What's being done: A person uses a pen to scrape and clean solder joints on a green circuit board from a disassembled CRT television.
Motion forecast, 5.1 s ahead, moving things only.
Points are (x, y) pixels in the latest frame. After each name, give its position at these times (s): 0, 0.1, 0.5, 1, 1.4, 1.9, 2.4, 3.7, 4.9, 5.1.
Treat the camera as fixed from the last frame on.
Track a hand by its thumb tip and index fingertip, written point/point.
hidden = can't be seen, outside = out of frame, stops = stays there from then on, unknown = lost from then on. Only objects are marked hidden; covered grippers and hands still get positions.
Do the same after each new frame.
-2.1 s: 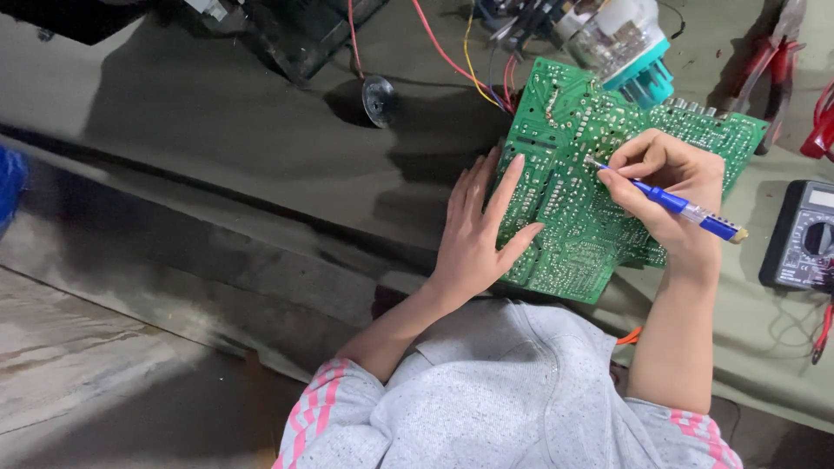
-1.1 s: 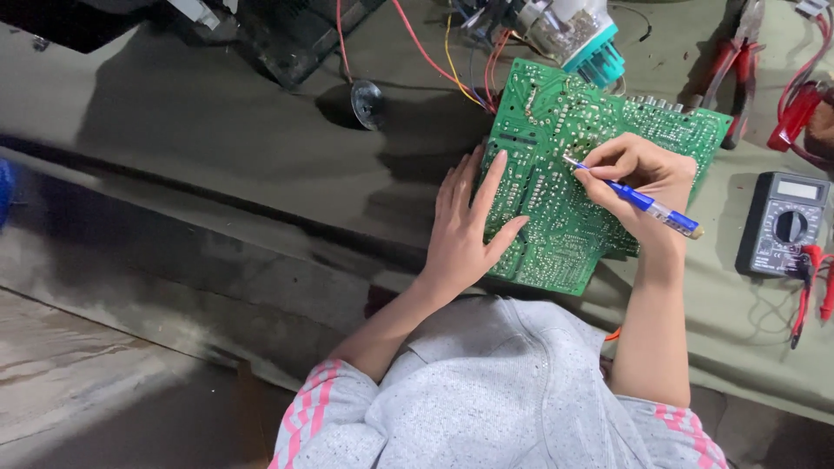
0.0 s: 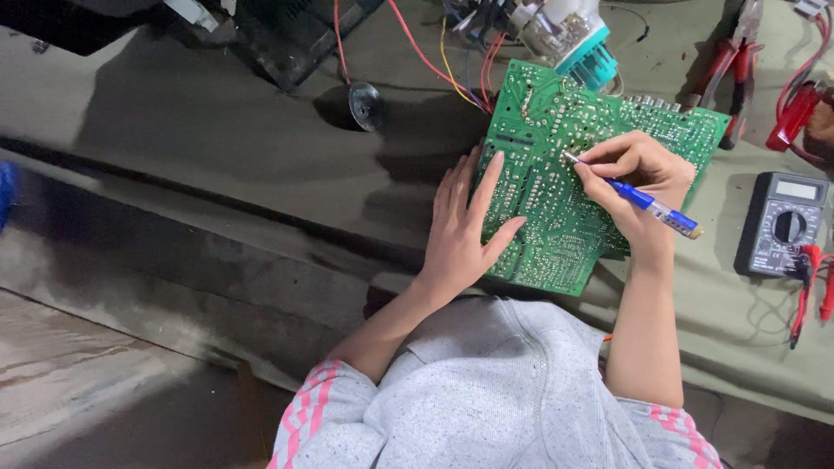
blue pen-style tester screwdriver: (633, 194) (634, 195) (633, 194) (633, 194) (634, 194) (634, 190) (637, 190) (611, 251) (552, 219) (548, 221)
right hand: (580, 173)/(606, 187) (580, 172)/(606, 186) (581, 172)/(608, 186) (579, 171)/(604, 181) (577, 160)/(597, 173) (581, 158)/(594, 165) (582, 160)/(598, 172) (595, 187)/(607, 207) (550, 171)/(549, 191) (548, 173)/(548, 195)

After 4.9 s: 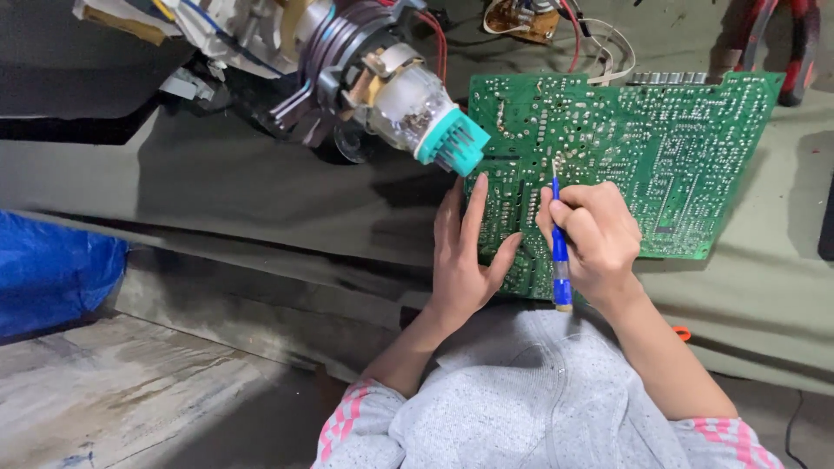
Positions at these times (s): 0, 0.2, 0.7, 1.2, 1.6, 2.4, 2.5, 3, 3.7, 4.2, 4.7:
blue pen-style tester screwdriver: (559, 240) (554, 241) (614, 255) (703, 293) (718, 289) (588, 303) (581, 297) (569, 282) stops
left hand: (522, 234)/(481, 180) (522, 234)/(483, 180) (520, 240)/(463, 184) (498, 239)/(467, 193) (496, 240)/(467, 196) (534, 262)/(538, 242) (534, 262)/(538, 242) (533, 266)/(542, 243) stops
right hand: (551, 187)/(552, 209) (550, 189)/(551, 213) (591, 223)/(596, 205) (718, 279)/(717, 227) (738, 322)/(735, 241) (565, 265)/(580, 267) (556, 261)/(573, 265) (554, 236)/(556, 253) stops

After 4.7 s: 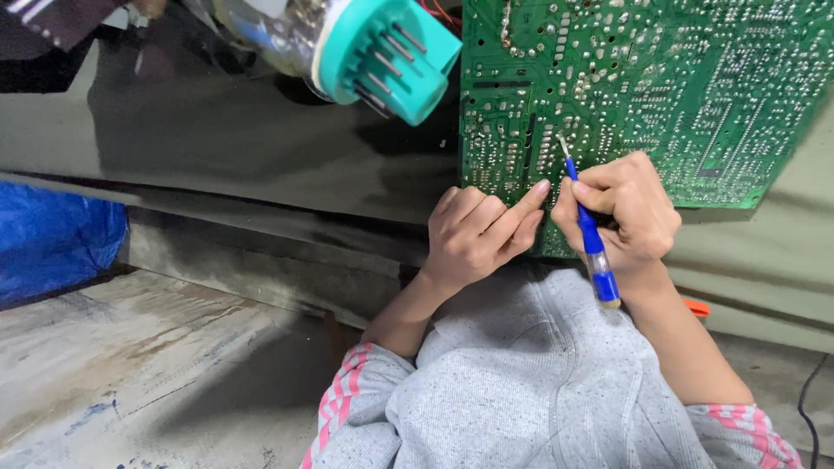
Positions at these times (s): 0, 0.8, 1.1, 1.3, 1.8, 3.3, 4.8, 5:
right hand: (570, 168)/(576, 196) (571, 168)/(578, 196) (570, 171)/(578, 196) (568, 173)/(575, 201) (564, 171)/(570, 202) (556, 169)/(566, 197) stops

